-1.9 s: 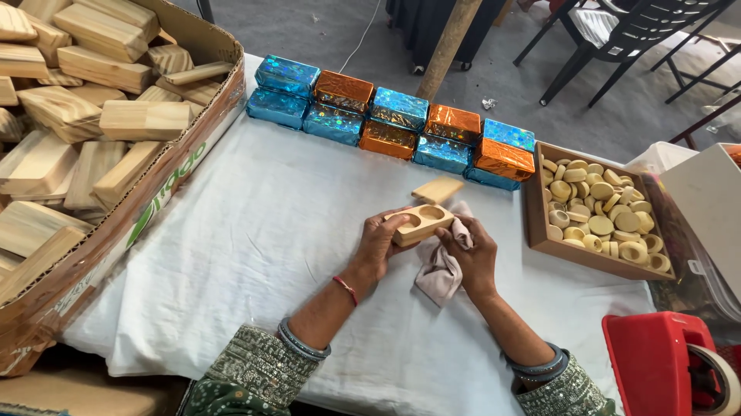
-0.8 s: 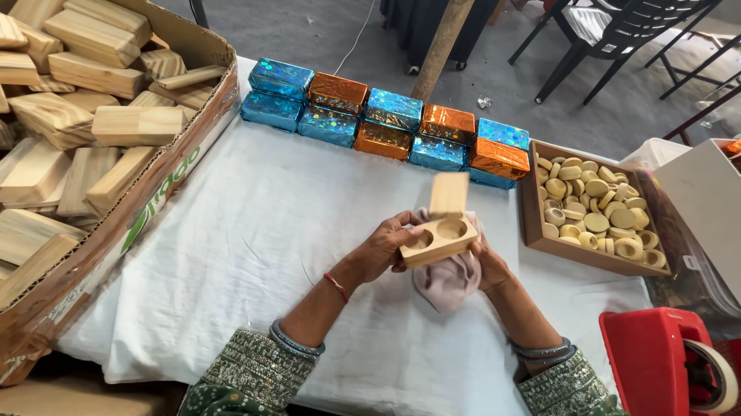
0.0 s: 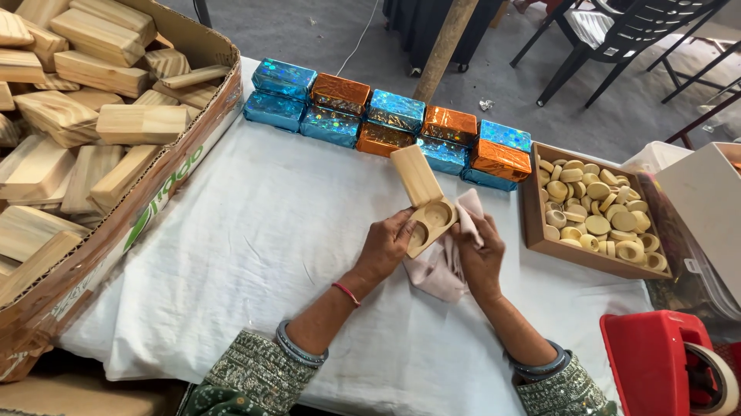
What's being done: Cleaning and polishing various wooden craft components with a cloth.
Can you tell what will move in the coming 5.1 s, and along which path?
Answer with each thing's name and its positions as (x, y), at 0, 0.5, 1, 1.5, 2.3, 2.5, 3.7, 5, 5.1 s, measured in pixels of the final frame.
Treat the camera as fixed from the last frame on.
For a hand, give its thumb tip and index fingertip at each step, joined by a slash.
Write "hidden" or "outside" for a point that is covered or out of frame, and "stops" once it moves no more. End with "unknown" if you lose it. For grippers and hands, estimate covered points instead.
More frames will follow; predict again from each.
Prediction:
wooden two-well box with swivel lid: (427, 215) (423, 241) (379, 219) (408, 214) (404, 212) (395, 207) (418, 225) (425, 231) (426, 230)
pale pink cloth: (442, 263) (447, 290) (417, 260) (444, 266) (421, 231) (427, 252) (440, 285) (438, 319) (442, 319)
left hand: (415, 220)/(419, 208) (415, 214)/(428, 211) (357, 198)/(374, 200) (397, 203)/(401, 201) (405, 213)/(400, 198) (386, 208)/(389, 192) (418, 250)/(432, 224) (424, 254)/(444, 208) (422, 254)/(441, 209)
right hand: (453, 229)/(458, 210) (446, 231)/(437, 228) (391, 280)/(415, 226) (455, 226)/(465, 207) (415, 256)/(418, 228) (443, 246)/(441, 232) (442, 245)/(444, 236) (437, 250)/(434, 231) (434, 251)/(429, 235)

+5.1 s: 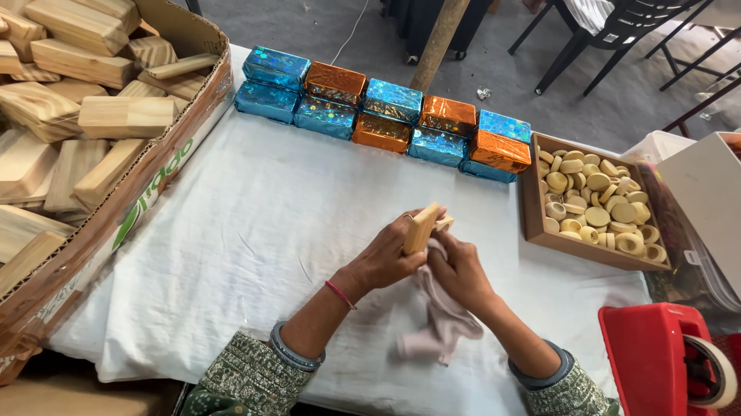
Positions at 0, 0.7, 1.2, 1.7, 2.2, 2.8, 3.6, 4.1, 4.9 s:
wooden two-well box with swivel lid: (424, 228) (402, 220) (399, 217) (407, 220) (399, 214) (415, 222) (398, 213) (395, 225) (413, 234)
pale pink cloth: (440, 318) (440, 310) (442, 303) (438, 299) (442, 295) (437, 294) (446, 293) (446, 296) (461, 297)
left hand: (420, 252)/(439, 206) (400, 230)/(422, 201) (401, 229)/(418, 197) (407, 242)/(429, 208) (394, 224)/(412, 197) (408, 243)/(433, 210) (393, 205)/(399, 192) (356, 192)/(346, 179) (418, 254)/(418, 216)
right hand: (432, 248)/(427, 231) (440, 244)/(432, 232) (441, 243)/(436, 225) (446, 236)/(437, 229) (457, 234)/(452, 226) (445, 241)/(435, 227) (461, 232)/(455, 220) (429, 256)/(443, 217) (464, 262)/(471, 247)

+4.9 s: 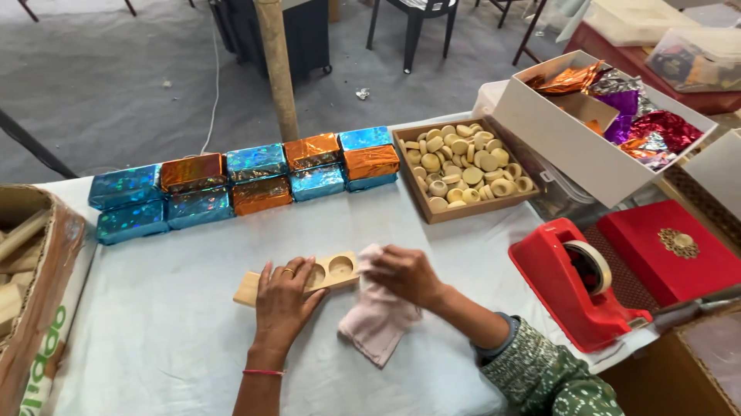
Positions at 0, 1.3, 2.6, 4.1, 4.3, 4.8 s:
wooden two-well box with swivel lid: (313, 276) (259, 288) stops
pale pink cloth: (377, 312) (378, 314) (416, 242) (382, 286) (386, 282) (367, 290)
small round wooden cap: hidden (340, 277) (363, 295) (340, 284) (342, 281) (331, 280)
left hand: (327, 291)/(311, 256) (321, 284)/(334, 272) (372, 306)/(361, 293) (349, 290)/(345, 281) (344, 287)/(348, 275) (322, 279)/(340, 267)
right hand: (368, 278)/(367, 263) (348, 286)/(340, 265) (432, 213)/(426, 205) (378, 288)/(367, 263) (380, 284)/(382, 245) (371, 304)/(369, 279)

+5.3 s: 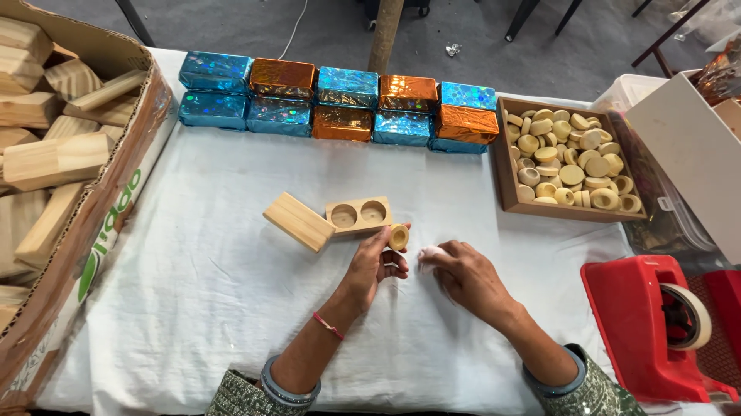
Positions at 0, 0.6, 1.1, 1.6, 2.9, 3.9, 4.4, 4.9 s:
pale pink cloth: (432, 258) (415, 266) (430, 257) (435, 269) (431, 265) (432, 281) (434, 276) (439, 265)
small round wooden cap: (398, 238) (411, 241) (406, 242) (423, 255) (414, 246) (418, 248) (420, 255) (422, 261)
left hand: (385, 226)/(411, 228) (403, 242)/(420, 237) (399, 237)/(418, 240) (425, 258)/(433, 251) (409, 247)/(422, 241) (413, 249)/(424, 250) (420, 255)/(429, 263) (421, 257)/(430, 255)
right hand: (440, 273)/(421, 258) (420, 276)/(413, 257) (432, 269)/(429, 248) (428, 265)/(425, 236) (433, 266)/(432, 246) (433, 272)/(431, 256) (431, 263)/(425, 242) (435, 261)/(427, 238)

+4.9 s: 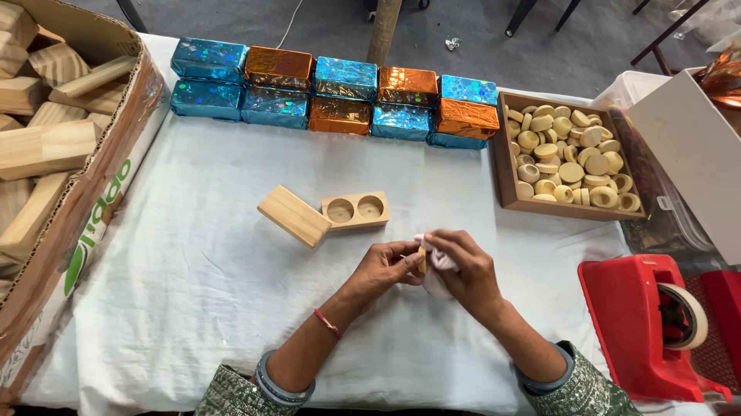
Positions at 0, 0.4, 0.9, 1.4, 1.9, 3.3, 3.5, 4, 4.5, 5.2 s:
pale pink cloth: (439, 263) (468, 247) (450, 245) (447, 245) (437, 250) (430, 257) (440, 256) (447, 257) (450, 256) (441, 254)
small round wooden cap: (421, 259) (410, 244) (406, 242) (406, 243) (409, 246) hidden (424, 260) (428, 259) (429, 256) (413, 244)
left hand: (421, 255)/(430, 253) (409, 242)/(413, 233) (407, 242)/(411, 233) (405, 240)/(409, 232) (405, 239)/(417, 236) (415, 251)/(423, 262) (426, 266)/(431, 256) (427, 268)/(433, 250) (428, 267)/(435, 249) (410, 245)/(419, 233)
right hand: (435, 259)/(428, 236) (466, 232)/(468, 207) (451, 238)/(464, 230) (439, 244)/(448, 218) (435, 258)/(434, 235) (428, 262)/(426, 237) (430, 262)/(429, 238) (432, 263)/(434, 239) stops

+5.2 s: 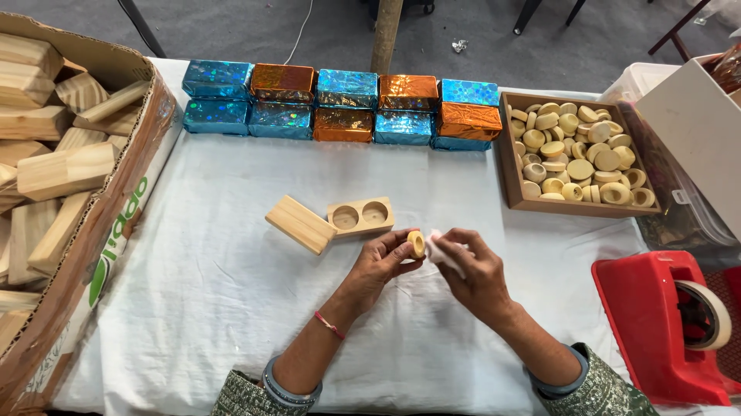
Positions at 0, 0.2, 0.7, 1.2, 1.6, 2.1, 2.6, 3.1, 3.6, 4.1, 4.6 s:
pale pink cloth: (443, 253) (433, 249) (435, 249) (459, 277) (448, 264) (447, 260) (449, 258) (453, 258) (451, 251) (436, 264) (452, 265)
small round wooden cap: (416, 244) (418, 245) (422, 246) (424, 246) (429, 255) (428, 258) (430, 256) (432, 256) (417, 245) stops
left hand: (411, 245)/(422, 232) (417, 252)/(427, 238) (422, 255)/(429, 240) (423, 263)/(428, 234) (426, 267)/(433, 238) (424, 258)/(434, 251) (427, 263)/(438, 254) (427, 261)/(439, 254) (411, 243)/(424, 243) (424, 260)/(427, 240) (415, 250)/(419, 233)
right hand: (436, 258)/(436, 233) (433, 264)/(424, 242) (436, 263)/(428, 249) (446, 263)/(432, 255) (437, 253)/(435, 234) (437, 260)/(440, 239) (439, 260)/(441, 240) (440, 258)/(443, 238) (444, 253)/(444, 232) (435, 265)/(427, 246) (439, 256)/(438, 239)

